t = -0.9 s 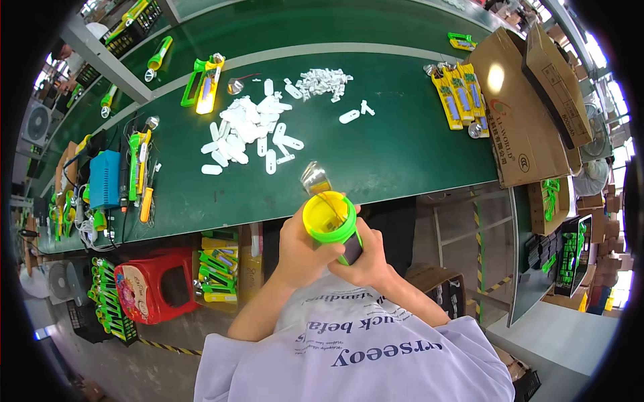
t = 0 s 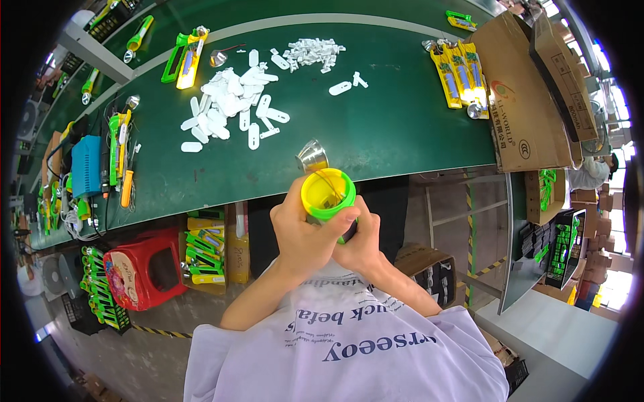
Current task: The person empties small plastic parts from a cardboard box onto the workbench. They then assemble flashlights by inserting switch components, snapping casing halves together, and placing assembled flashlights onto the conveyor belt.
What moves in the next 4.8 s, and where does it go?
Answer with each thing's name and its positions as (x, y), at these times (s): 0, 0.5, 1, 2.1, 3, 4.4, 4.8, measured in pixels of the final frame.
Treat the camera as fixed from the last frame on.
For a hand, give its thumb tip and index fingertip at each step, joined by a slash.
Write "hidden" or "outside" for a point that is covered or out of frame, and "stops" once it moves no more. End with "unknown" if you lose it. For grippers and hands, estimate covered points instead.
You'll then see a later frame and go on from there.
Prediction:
yellow and green flashlight: (332, 204) (333, 196) (337, 198) (405, 205) (392, 195) (367, 209) (355, 212)
small white plastic switch button: hidden hidden hidden hidden hidden (363, 197) (346, 198)
left hand: (355, 210)/(331, 177) (346, 193)/(328, 173) (355, 202)/(329, 183) (339, 97)/(335, 98) (357, 145)/(354, 144) (364, 201)/(355, 171) (362, 193)/(357, 151)
right hand: (317, 229)/(336, 208) (318, 232)/(337, 209) (319, 230)/(339, 207) (393, 229)/(381, 209) (398, 199)/(380, 177) (348, 250)/(340, 227) (329, 248)/(335, 228)

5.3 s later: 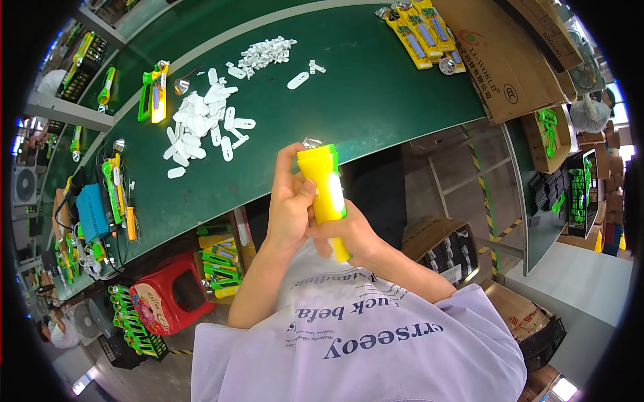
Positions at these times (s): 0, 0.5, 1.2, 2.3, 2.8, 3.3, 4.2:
yellow and green flashlight: (327, 199) (325, 202) (325, 203) (191, 13) (184, 14) (194, 13) (194, 13)
left hand: (317, 177)/(306, 147) (316, 178)/(302, 147) (319, 188)/(303, 149) (197, 21)/(183, 40) (194, 6)/(170, 17) (383, 222)/(378, 213) (356, 274)/(348, 266)
right hand: (315, 233)/(312, 223) (312, 234)/(310, 224) (310, 238)/(312, 228) (387, 197)/(392, 195) (401, 249)/(405, 251) (377, 276)/(375, 267) (366, 269)/(365, 258)

